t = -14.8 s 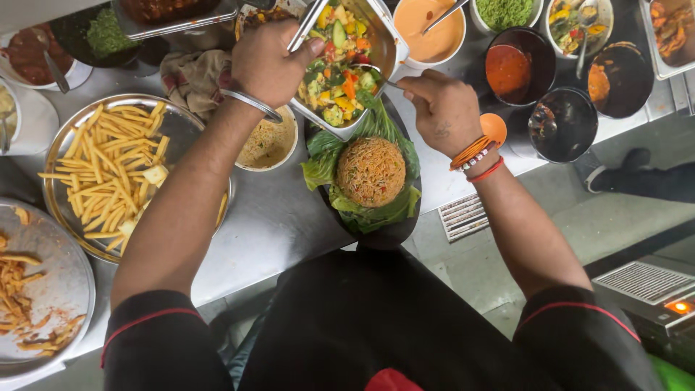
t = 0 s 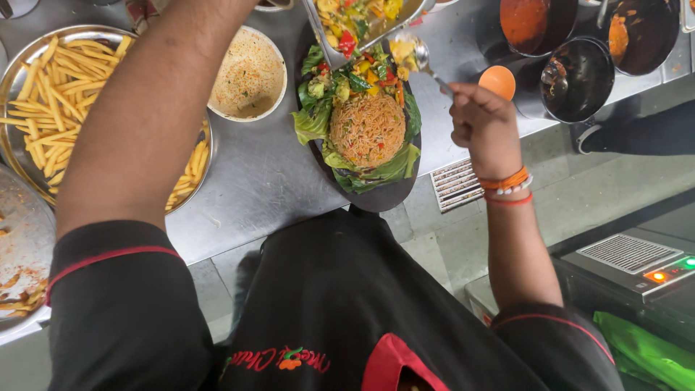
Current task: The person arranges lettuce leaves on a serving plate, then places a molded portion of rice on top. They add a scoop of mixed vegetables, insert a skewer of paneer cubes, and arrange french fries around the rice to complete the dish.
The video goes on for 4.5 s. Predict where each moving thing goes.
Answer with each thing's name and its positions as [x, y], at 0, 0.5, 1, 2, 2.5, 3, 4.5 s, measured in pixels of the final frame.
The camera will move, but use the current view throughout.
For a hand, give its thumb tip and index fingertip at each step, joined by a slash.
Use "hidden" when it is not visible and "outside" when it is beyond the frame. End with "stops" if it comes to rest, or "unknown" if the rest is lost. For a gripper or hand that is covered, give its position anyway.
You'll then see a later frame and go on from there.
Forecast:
steel spoon: [428, 67] [394, 69] [429, 90] outside hidden hidden hidden
small yellow vegetable piece: [402, 51] [403, 66] [391, 67] [391, 67] [391, 67] [391, 67] [430, 46]
right hand: [457, 101]/[446, 93] [428, 122]/[412, 91] [450, 129]/[444, 113] outside unknown

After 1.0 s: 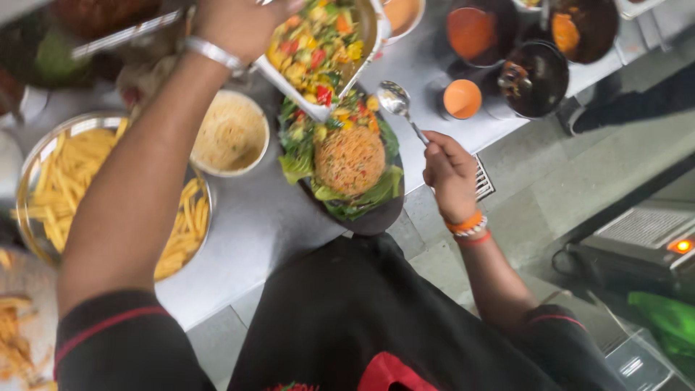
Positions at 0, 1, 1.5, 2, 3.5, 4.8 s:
steel pan of mixed vegetables: [318, 49] outside outside outside stops
steel spoon: [407, 115] outside hidden hidden hidden hidden
small yellow vegetable piece: [372, 103] [372, 103] [372, 103] [372, 103] [404, 76] [416, 56]
left hand: [292, 4]/outside outside outside [365, 209]/[365, 203] [296, 258]/[301, 252] [284, 260]/[289, 255]
right hand: [433, 145]/[424, 133] outside unknown

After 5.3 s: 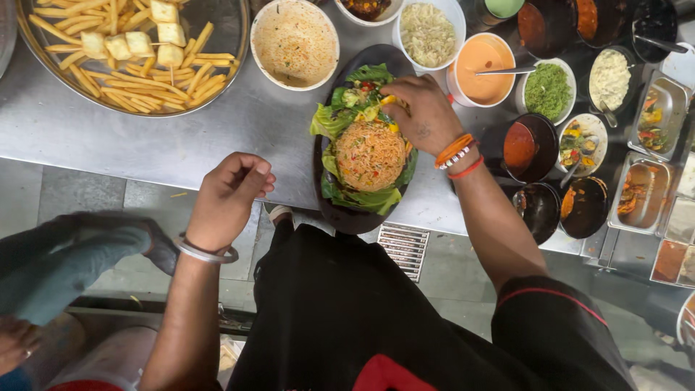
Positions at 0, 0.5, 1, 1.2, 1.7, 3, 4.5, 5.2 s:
paneer skewer: [117, 46] [117, 46] [117, 46] [117, 46] [136, 65] [157, 66] [165, 61] [164, 46]
paneer skewer: [169, 34] [169, 34] [169, 34] [169, 34] [169, 34] [174, 53] [173, 43] [170, 34]
left hand: [263, 169]/[266, 169] [243, 163]/[247, 163] [166, 178]/[166, 179] [78, 147]/[69, 142] [41, 67]/[45, 44] [92, 15]/[107, 21] [103, 28]/[107, 21] [98, 11]/[98, 3]
right hand: [391, 108]/[386, 90] [398, 110]/[387, 83] [369, 102]/[359, 87] [330, 74]/[319, 53] [123, 57]/[108, 34] [142, 78]/[148, 74] [162, 66]/[168, 64] [161, 39]/[165, 45]

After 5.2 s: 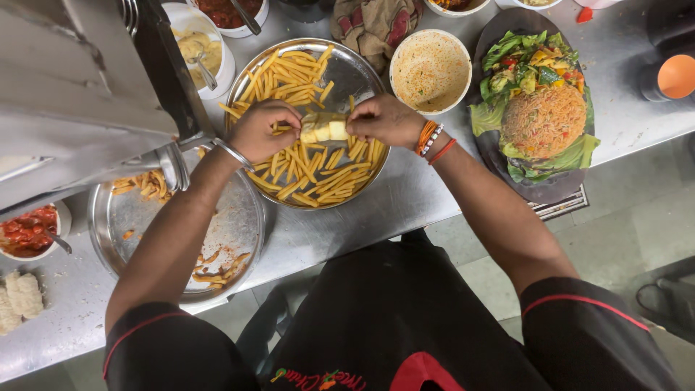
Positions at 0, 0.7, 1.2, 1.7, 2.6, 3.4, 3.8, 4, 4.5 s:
paneer skewer: [324, 133] [339, 130] [333, 123] [335, 142] [404, 163] [557, 117] [555, 113] [560, 112] [563, 112]
paneer skewer: [324, 121] [336, 118] [327, 109] [333, 124] [401, 148] [532, 97] [534, 94] stops
left hand: [298, 135]/[296, 129] [304, 149]/[307, 130] [306, 133]/[299, 128] [300, 129]/[299, 117] [377, 176]/[374, 165] [513, 120]/[506, 117] [527, 131]/[511, 120] [513, 139]/[509, 126] [514, 130]/[511, 121]
right hand: [347, 129]/[347, 133] [372, 124]/[367, 129] [369, 118]/[362, 122] [369, 133]/[364, 135] [435, 166]/[434, 162] [578, 97]/[576, 98] [573, 100]/[575, 96] [585, 101]/[586, 93] [589, 89]/[582, 83]

